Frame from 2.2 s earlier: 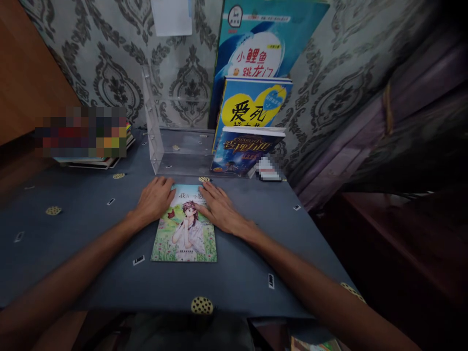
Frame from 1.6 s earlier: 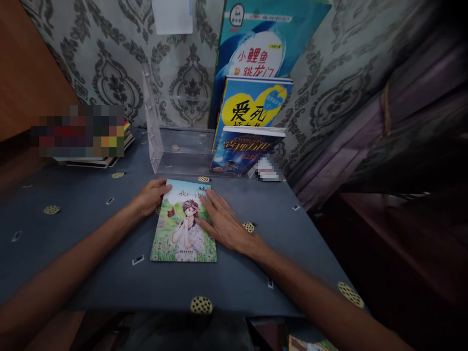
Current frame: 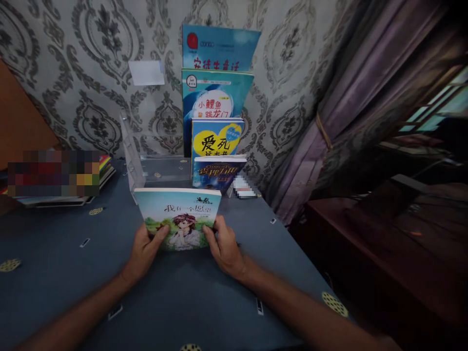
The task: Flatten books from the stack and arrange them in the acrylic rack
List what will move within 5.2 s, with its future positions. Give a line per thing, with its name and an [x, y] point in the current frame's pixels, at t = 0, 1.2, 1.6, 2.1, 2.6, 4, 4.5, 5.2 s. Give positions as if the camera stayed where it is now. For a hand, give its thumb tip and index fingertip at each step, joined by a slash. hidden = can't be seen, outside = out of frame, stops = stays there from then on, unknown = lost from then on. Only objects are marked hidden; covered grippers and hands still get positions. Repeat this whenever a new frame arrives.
light green book with illustrated girl: [179, 218] [217, 180] [221, 169] [222, 163] [215, 172] [215, 175] stops
left hand: [169, 224]/[166, 223] [195, 188]/[189, 185] [196, 166]/[192, 169] [197, 161]/[193, 164] [195, 171]/[193, 167] [197, 176]/[193, 176] stops
right hand: [204, 226]/[202, 224] [234, 192]/[234, 192] [240, 175]/[241, 178] [237, 170]/[238, 173] [232, 177]/[233, 180] [235, 165]/[233, 158] [234, 165]/[231, 164] [235, 174]/[233, 170]

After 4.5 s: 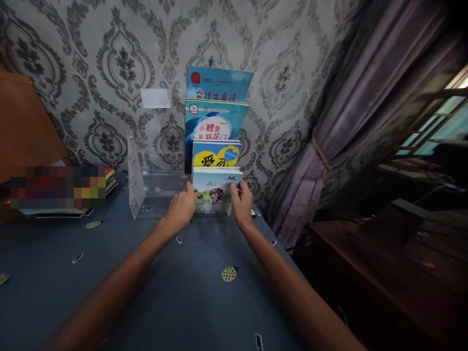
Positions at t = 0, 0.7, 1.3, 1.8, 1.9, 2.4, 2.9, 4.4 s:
left hand: [195, 193]/[192, 191] [195, 193]/[192, 191] [195, 194]/[190, 192] [194, 199]/[189, 191] [190, 201]/[187, 190] [156, 216]/[161, 205] [81, 194]/[77, 187] [71, 198]/[72, 196]
right hand: [232, 184]/[229, 182] [233, 192]/[231, 188] [234, 193]/[232, 188] [235, 205]/[235, 196] [233, 209]/[232, 199] [216, 221]/[212, 211] [215, 222]/[210, 217] [215, 222]/[210, 219]

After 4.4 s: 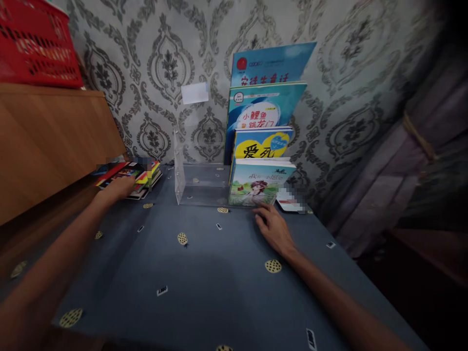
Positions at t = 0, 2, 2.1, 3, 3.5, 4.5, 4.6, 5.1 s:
dark blue book with Earth cover: [121, 174] [137, 234] [150, 239] [222, 251] [217, 250] [222, 242] stops
left hand: [134, 184]/[134, 183] [139, 221]/[148, 200] [156, 221]/[162, 201] [212, 284]/[231, 291] [220, 253]/[222, 248] [212, 220]/[211, 219] [219, 226]/[220, 221] [209, 223]/[210, 222]
right hand: [256, 215]/[250, 212] [255, 217]/[249, 214] [255, 216]/[249, 214] [252, 218]/[243, 214] [228, 242]/[218, 231] [245, 236]/[241, 222] [245, 235]/[242, 222] [247, 236]/[243, 227]

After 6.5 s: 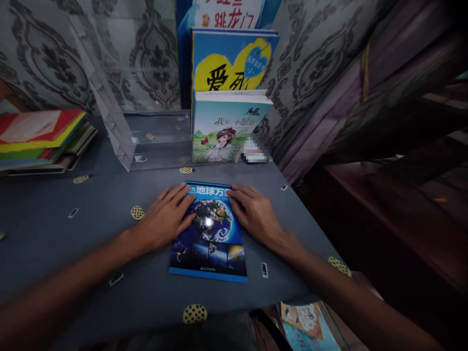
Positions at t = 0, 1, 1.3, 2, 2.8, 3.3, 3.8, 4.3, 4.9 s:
dark blue book with Earth cover: [209, 228] [200, 215] [202, 215] [201, 209] [176, 217] [165, 202] stops
left hand: [194, 213]/[195, 197] [187, 203]/[186, 191] [190, 207]/[181, 196] [185, 208]/[174, 204] [175, 196]/[174, 188] [195, 212]/[192, 191] [196, 209]/[195, 197] [195, 207]/[196, 197] [197, 211]/[195, 198]
right hand: [231, 198]/[223, 193] [235, 259]/[225, 242] [237, 250]/[226, 239] [210, 293]/[198, 249] [191, 326]/[180, 286] [200, 218]/[200, 234] [225, 185]/[213, 185] [224, 186]/[212, 186] [222, 189]/[208, 192]

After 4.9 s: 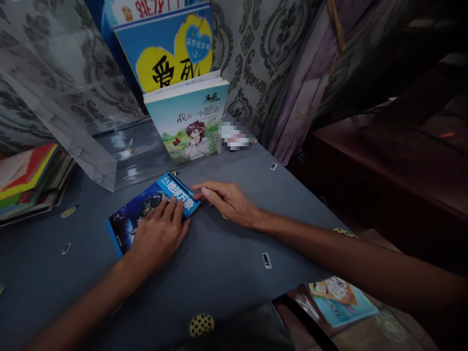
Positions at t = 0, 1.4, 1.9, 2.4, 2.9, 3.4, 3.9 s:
dark blue book with Earth cover: [152, 214] [178, 215] stops
left hand: [186, 217]/[183, 203] [164, 219]/[156, 217] [201, 249]/[200, 229] [200, 247]/[200, 234] [204, 251]/[197, 239] [156, 202]/[155, 192] [140, 187]/[138, 177]
right hand: [201, 190]/[190, 196] [196, 197]/[186, 189] [199, 196]/[189, 194] [202, 198]/[205, 210] [199, 238]/[202, 235] [193, 220]/[197, 223] [180, 207]/[176, 186]

